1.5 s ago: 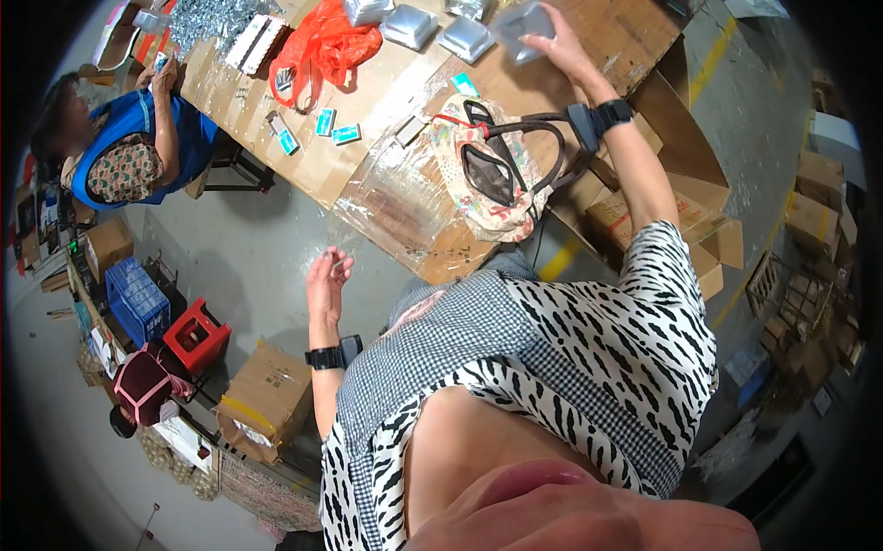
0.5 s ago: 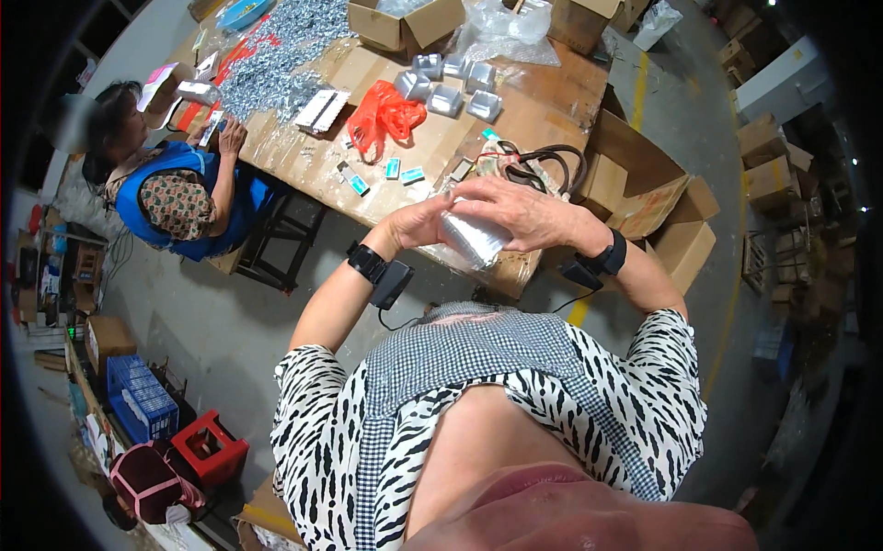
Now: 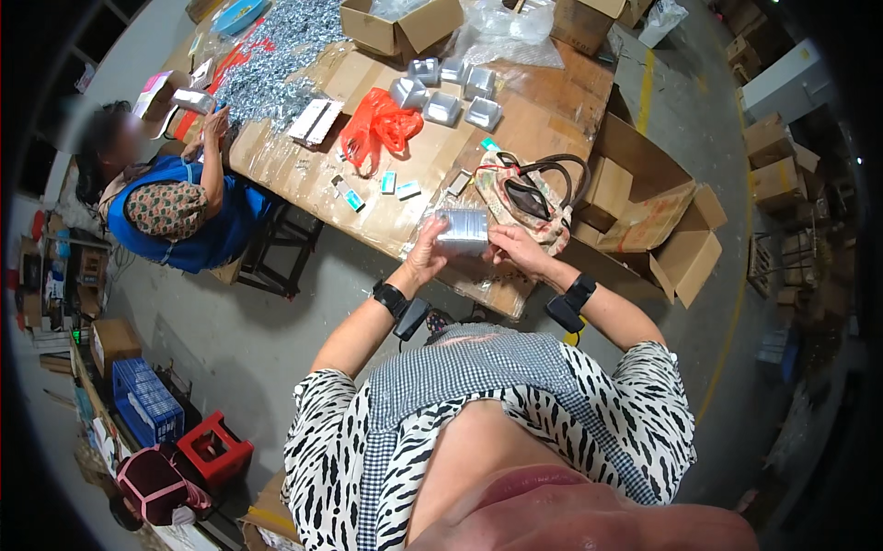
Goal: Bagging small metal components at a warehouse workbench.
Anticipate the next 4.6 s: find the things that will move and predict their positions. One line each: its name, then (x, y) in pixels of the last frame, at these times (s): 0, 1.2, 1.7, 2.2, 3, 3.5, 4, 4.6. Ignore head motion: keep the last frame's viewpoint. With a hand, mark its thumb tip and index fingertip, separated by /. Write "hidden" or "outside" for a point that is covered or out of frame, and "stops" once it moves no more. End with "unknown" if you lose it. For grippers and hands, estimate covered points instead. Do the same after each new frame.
stack of clear plastic trays: (462, 231) (503, 223) (503, 215) (492, 239) (470, 243) (485, 225) (489, 219) (495, 220)
left hand: (444, 220)/(451, 211) (508, 235)/(507, 202) (510, 227)/(508, 198) (508, 252)/(500, 208) (481, 254)/(475, 216) (493, 237)/(488, 201) (499, 231)/(493, 200) (504, 230)/(501, 203)
right hand: (489, 233)/(485, 243) (513, 222)/(506, 223) (509, 214)/(509, 219) (502, 235)/(505, 243) (480, 237)/(484, 240) (497, 214)/(501, 220) (500, 214)/(504, 221) (504, 218)/(501, 223)

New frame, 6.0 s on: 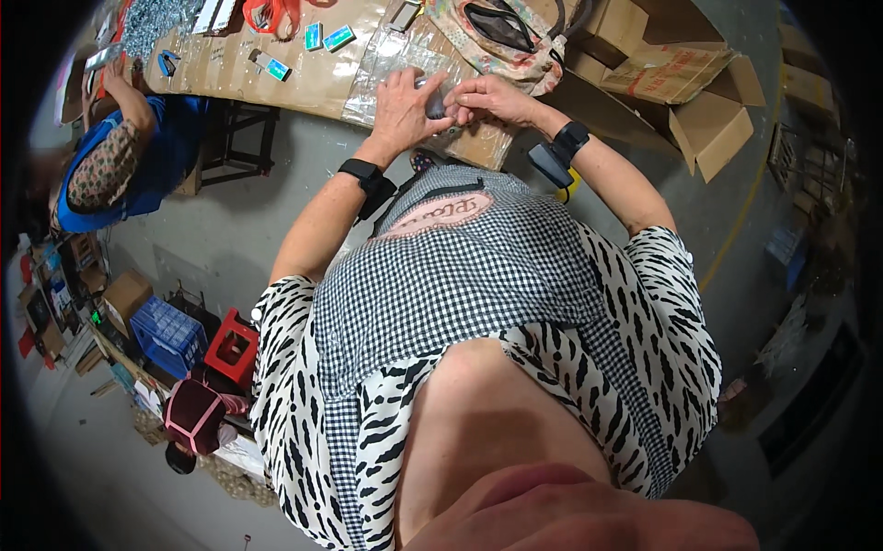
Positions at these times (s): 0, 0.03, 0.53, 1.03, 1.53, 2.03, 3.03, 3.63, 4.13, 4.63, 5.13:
stack of clear plastic trays: (433, 103) (433, 102) (444, 98) (443, 104) (450, 93) (352, 155) (445, 100) (445, 103) (436, 99) (433, 103) (432, 105)
left hand: (453, 116)/(445, 75) (454, 116)/(445, 75) (457, 114)/(451, 73) (456, 117)/(451, 76) (460, 109)/(454, 69) (418, 149)/(408, 93) (462, 112)/(452, 72) (459, 115)/(448, 75) (454, 117)/(431, 66) stops
right hand: (457, 99)/(447, 105) (458, 99)/(447, 105) (455, 91)/(456, 102) (455, 92)/(453, 99) (457, 82)/(455, 90) (415, 124)/(423, 125) (457, 90)/(460, 94) (458, 95)/(457, 96) (456, 92)/(450, 89) (446, 103)/(447, 100) (448, 104)/(446, 101)

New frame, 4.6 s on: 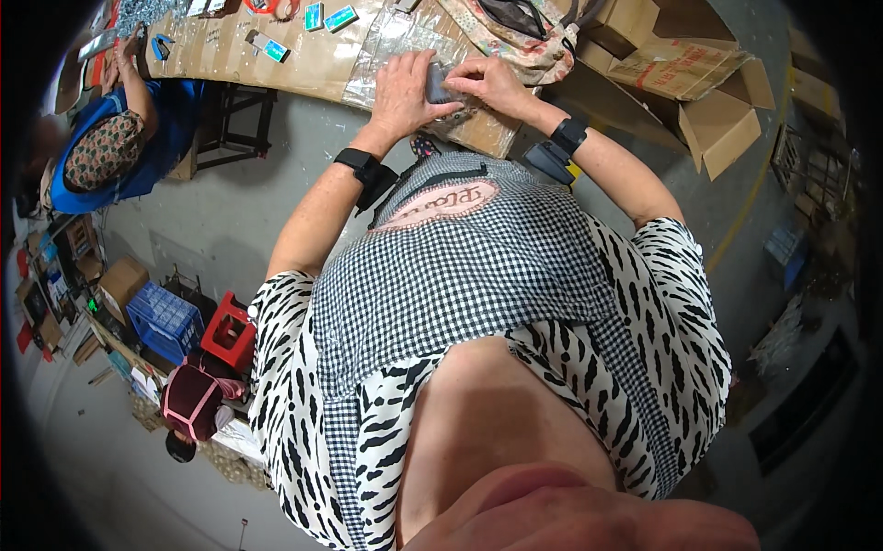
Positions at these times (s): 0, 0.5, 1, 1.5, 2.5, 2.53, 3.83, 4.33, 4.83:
stack of clear plastic trays: (436, 83) (435, 84) (437, 84) (441, 78) (429, 74) (427, 74) (390, 65) stops
single clear plastic tray: hidden hidden hidden hidden hidden hidden (454, 45) (425, 73) (418, 77)
left hand: (457, 103)/(432, 51) (453, 105)/(434, 53) (456, 104)/(435, 51) (461, 98)/(440, 43) (457, 87)/(402, 41) (455, 86)/(399, 42) (338, 64)/(336, 52) (432, 80)/(400, 5) (421, 89)/(415, 24)
right hand: (450, 84)/(450, 82) (452, 86)/(449, 82) (450, 81)/(451, 79) (452, 74)/(459, 74) (457, 77)/(460, 79) (455, 79)/(458, 80) (467, 35)/(466, 35) (411, 48)/(402, 48) (406, 67)/(394, 79)

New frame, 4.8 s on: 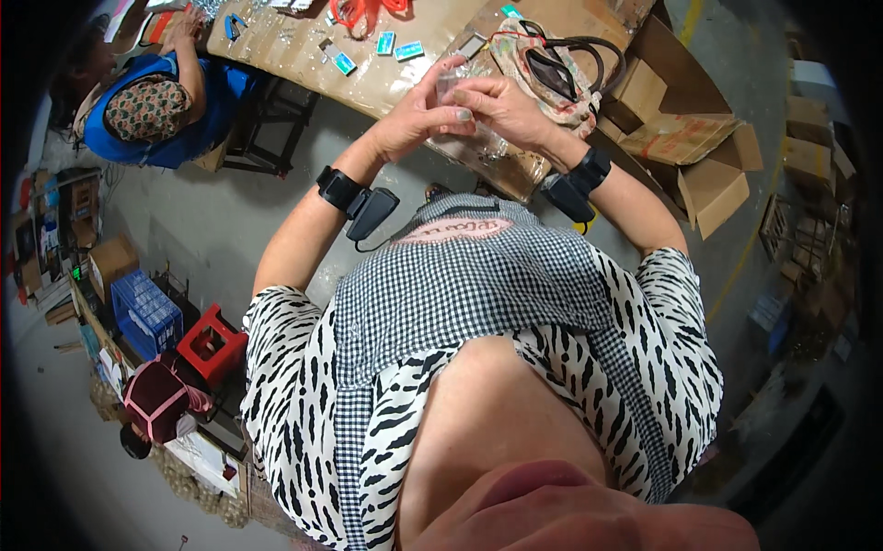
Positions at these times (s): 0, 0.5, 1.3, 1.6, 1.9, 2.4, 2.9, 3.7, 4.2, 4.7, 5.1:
stack of clear plastic trays: (424, 96) (424, 96) (424, 96) (424, 96) (424, 96) (424, 96) (424, 96) (424, 96) (424, 96) (424, 96) (475, 105)
single clear plastic tray: (462, 105) (425, 127) (377, 112) (433, 158) (407, 139) (521, 81) (555, 97) hidden hidden hidden hidden
left hand: (466, 113)/(462, 63) (417, 128)/(421, 62) (368, 120)/(378, 58) (424, 157)/(421, 77) (380, 111)/(400, 65) (405, 70)/(416, 70) (428, 61)/(436, 62) (447, 75)/(451, 71) (463, 96)/(465, 95) (459, 102)/(461, 97) (457, 110)/(450, 99)
right hand: (455, 96)/(443, 105) (410, 97)/(399, 102) (363, 90)/(355, 104) (426, 132)/(415, 141) (405, 101)/(398, 113) (507, 39)/(502, 51) (547, 80)/(553, 75) (564, 47)/(569, 48) (569, 76)/(579, 72) (569, 72)/(574, 65) (483, 100)/(489, 92)

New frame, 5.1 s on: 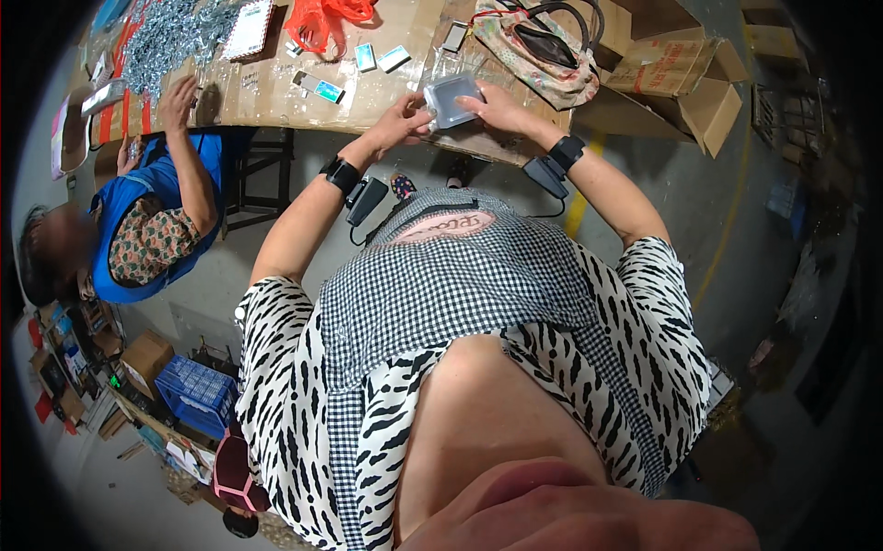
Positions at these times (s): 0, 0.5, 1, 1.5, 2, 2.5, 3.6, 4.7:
stack of clear plastic trays: (453, 102) (449, 107) (443, 158) (444, 168) (446, 173) (447, 172) (465, 172) (452, 177)
single clear plastic tray: hidden hidden hidden hidden hidden hidden (494, 130) (508, 103)
left hand: (433, 111)/(425, 100) (459, 135)/(443, 61) (446, 145)/(454, 117) (451, 155)/(459, 130) (454, 163)/(461, 137) (451, 163)/(462, 137) (469, 146)/(479, 132) (460, 131)/(476, 132)
right hand: (459, 100)/(464, 91) (463, 92)/(455, 105) (468, 123)/(469, 142) (462, 143)/(461, 151) (466, 155)/(463, 160) (471, 147)/(464, 158) (503, 124)/(498, 131) (515, 85)/(524, 83)

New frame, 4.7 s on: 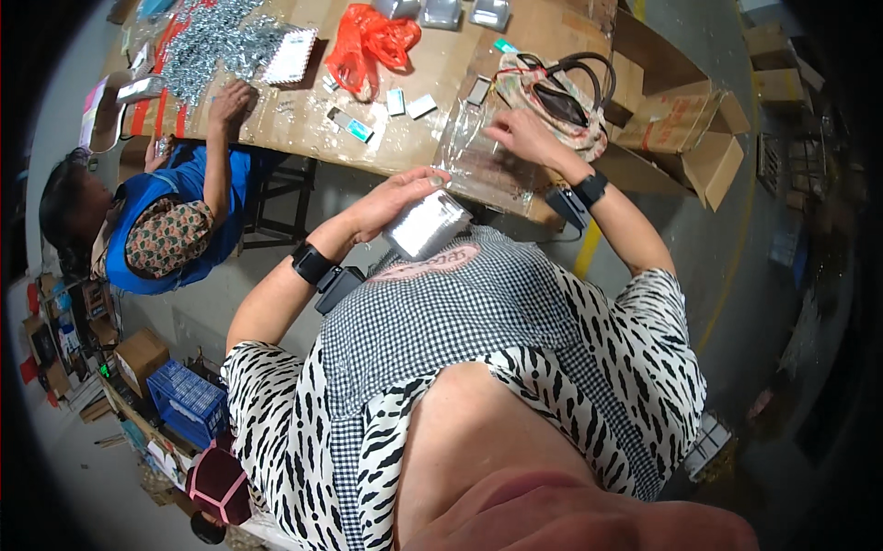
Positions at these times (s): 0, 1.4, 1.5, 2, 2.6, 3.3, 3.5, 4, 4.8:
stack of clear plastic trays: (426, 225) (435, 233) (445, 237) (452, 242) (444, 237) (459, 219) (459, 216) (453, 213) (437, 212)
small teal and white box: (421, 106) (470, 107) (507, 117) (563, 9) hidden hidden hidden hidden hidden
left hand: (435, 182)/(451, 180) (443, 192)/(453, 188) (456, 197)/(465, 194) (464, 196)/(473, 193) (458, 191)/(465, 194) (472, 186)/(477, 186) (470, 182)/(475, 183) (462, 179)/(469, 179) (445, 177)/(454, 175)
right hand: (488, 132)/(497, 129) (479, 115)/(475, 96) (515, 123)/(512, 108) (587, 26)/(572, 16) (462, 216)/(463, 215) (544, 117)/(550, 112) (543, 129)/(551, 121) (540, 133)/(544, 124) (518, 127)/(525, 127)

